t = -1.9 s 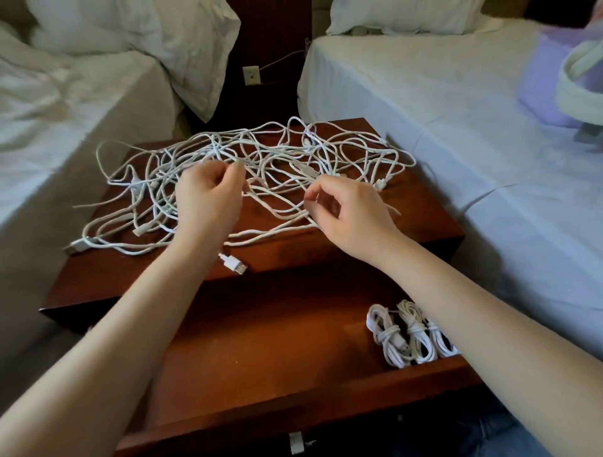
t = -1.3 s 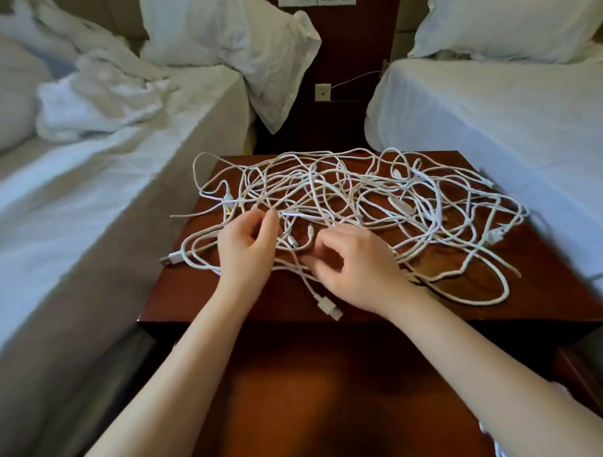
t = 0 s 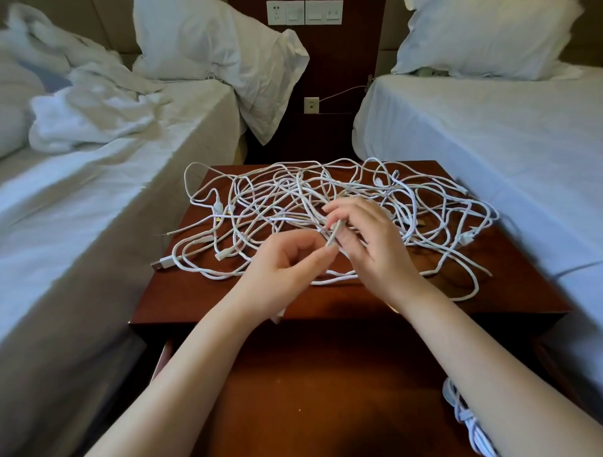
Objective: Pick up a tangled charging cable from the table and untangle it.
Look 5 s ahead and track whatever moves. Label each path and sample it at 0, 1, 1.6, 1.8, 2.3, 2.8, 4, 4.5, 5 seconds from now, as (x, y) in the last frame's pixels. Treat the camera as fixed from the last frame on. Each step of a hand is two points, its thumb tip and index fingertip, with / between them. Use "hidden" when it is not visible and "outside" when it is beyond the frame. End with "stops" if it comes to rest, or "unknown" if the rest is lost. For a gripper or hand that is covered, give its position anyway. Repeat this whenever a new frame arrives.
off-white USB charging cable: (334, 233) (322, 243) (284, 257) (300, 244) (292, 254) (315, 233) (269, 251) (276, 267) (312, 249)
left hand: (336, 246)/(326, 271) (338, 263)/(319, 287) (258, 203)/(273, 213) (248, 200)/(259, 209) (251, 213)/(250, 226) (302, 228)/(300, 256) (239, 184)/(250, 202) (265, 219)/(269, 235) (316, 243)/(312, 273)
right hand: (336, 220)/(323, 222) (344, 223)/(338, 225) (297, 264)/(313, 271) (316, 237)/(335, 248) (315, 251)/(327, 257) (350, 210)/(353, 223) (289, 274)/(306, 289) (305, 260)/(314, 266) (325, 223)/(336, 224)

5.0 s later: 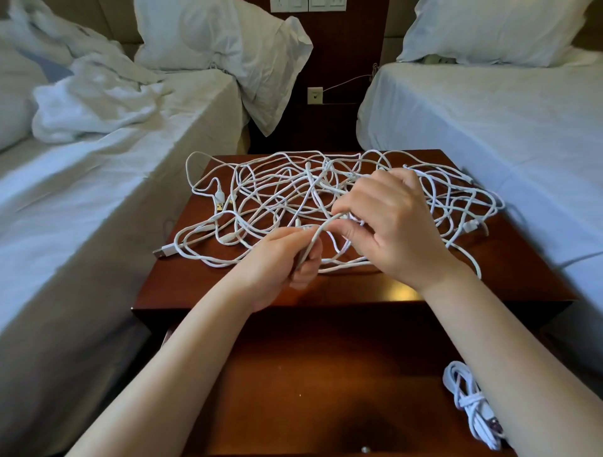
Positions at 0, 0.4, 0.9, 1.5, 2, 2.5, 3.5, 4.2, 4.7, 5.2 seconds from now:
off-white USB charging cable: (314, 238) (300, 251) (285, 235) (258, 217) (229, 209) (281, 214) (302, 228) (223, 197) (284, 217) (305, 262)
left hand: (317, 231)/(312, 260) (327, 233)/(301, 264) (305, 208)/(286, 240) (248, 184)/(253, 202) (216, 187)/(245, 207) (284, 204)/(286, 234) (316, 207)/(296, 246) (224, 181)/(240, 198) (297, 213)/(284, 242) (326, 245)/(314, 274)
right hand: (325, 209)/(337, 211) (326, 216)/(320, 218) (323, 241)/(317, 246) (300, 257)/(300, 250) (308, 245)/(315, 251) (321, 215)/(330, 216) (326, 241)/(326, 250) (301, 253)/(306, 258) (328, 218)/(324, 218) (334, 215)/(324, 216)

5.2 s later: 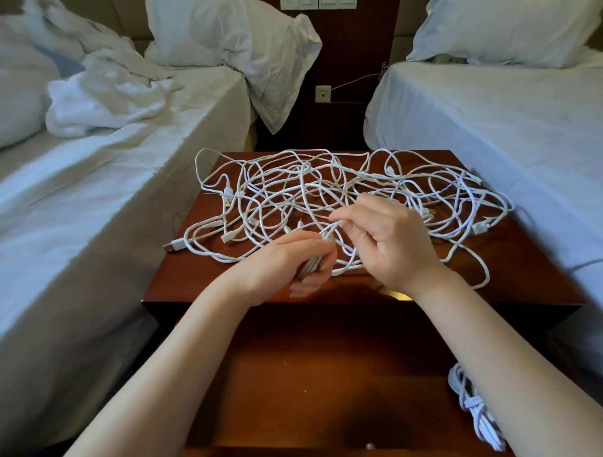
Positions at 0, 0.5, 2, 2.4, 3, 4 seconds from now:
off-white USB charging cable: (314, 259) (317, 263) (330, 242) (325, 246) (284, 226) (365, 282)
left hand: (335, 243)/(322, 271) (338, 242)/(331, 278) (306, 222)/(319, 254) (303, 220)/(300, 254) (244, 193)/(279, 214) (360, 259)/(361, 287)
right hand: (343, 213)/(332, 213) (338, 232)/(325, 244) (348, 231)/(346, 244) (348, 234)/(343, 247) (298, 301)/(304, 305) (369, 220)/(367, 227)

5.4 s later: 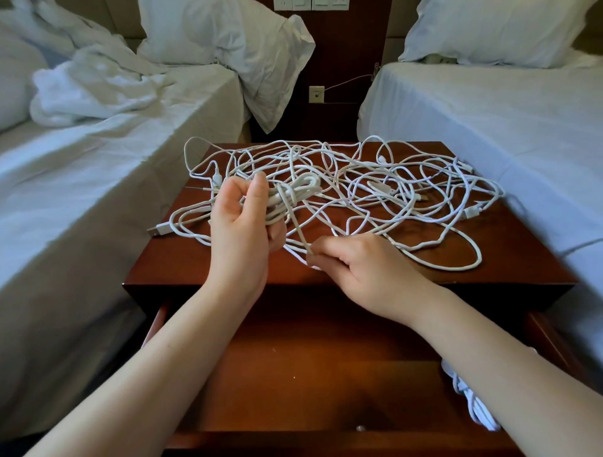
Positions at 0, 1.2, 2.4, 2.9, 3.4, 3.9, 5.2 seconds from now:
off-white USB charging cable: (286, 196) (325, 247) (324, 236) (331, 221) (320, 217) (316, 226) (322, 227)
left hand: (260, 174)/(260, 200) (312, 217)/(304, 238) (312, 206)/(299, 230) (327, 229)/(326, 194) (313, 211)/(315, 223) (313, 216)/(311, 226) (318, 212)/(318, 241)
right hand: (308, 256)/(307, 258) (336, 220)/(340, 233) (332, 235)/(327, 213) (328, 230)/(325, 233) (328, 225)/(344, 197) (338, 221)/(341, 222) (352, 219)/(332, 200)

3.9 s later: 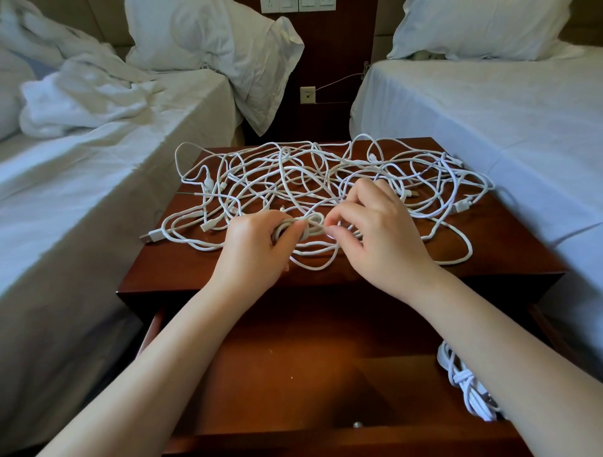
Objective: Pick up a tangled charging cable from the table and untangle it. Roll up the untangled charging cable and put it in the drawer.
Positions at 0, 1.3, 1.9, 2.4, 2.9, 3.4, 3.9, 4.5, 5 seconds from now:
off-white USB charging cable: (306, 226) (311, 227) (313, 226) (320, 226) (359, 257) (398, 324) (412, 370) (452, 381) (445, 390)
left hand: (302, 217)/(302, 227) (307, 212)/(308, 241) (307, 214)/(316, 229) (306, 225)/(310, 221) (340, 250)/(345, 246) (389, 316)/(383, 295) (415, 362)/(402, 370) (462, 380)/(429, 372) (419, 334)/(402, 339)
right hand: (329, 220)/(331, 221) (341, 217)/(320, 200) (327, 226)/(320, 203) (336, 222)/(326, 200) (371, 250)/(358, 232) (402, 307)/(386, 289) (423, 300)/(408, 298) (423, 298)/(421, 302) (413, 284)/(404, 285)

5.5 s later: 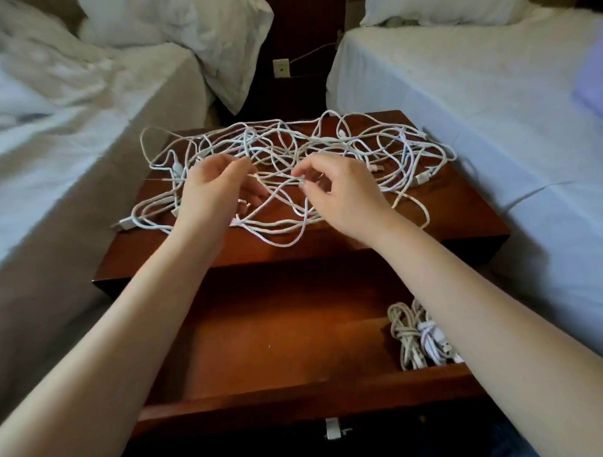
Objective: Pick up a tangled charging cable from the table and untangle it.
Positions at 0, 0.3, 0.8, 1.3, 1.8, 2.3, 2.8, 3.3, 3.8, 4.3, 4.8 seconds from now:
bright white charging cable: (294, 184) (294, 184) (275, 179) (253, 162) (278, 158) (282, 183) (229, 213) (252, 199) (274, 178) (276, 211) (229, 191)
left hand: (249, 164)/(254, 169) (212, 177)/(214, 173) (253, 201)/(243, 203) (214, 176)/(212, 201) (259, 185)/(247, 213) (296, 206)/(280, 242) (208, 157)/(218, 183) (219, 179)/(223, 201) (269, 188)/(268, 226) (286, 207)/(295, 241) (230, 158)/(250, 186)
right hand: (303, 180)/(293, 176) (267, 197)/(258, 187) (302, 163)/(298, 162) (282, 181)/(282, 149) (288, 151)/(288, 147) (282, 159)/(277, 154) (242, 225)/(254, 238) (257, 194)/(275, 198) (281, 162)/(289, 158) (278, 181)/(265, 176) (243, 224)/(242, 219)

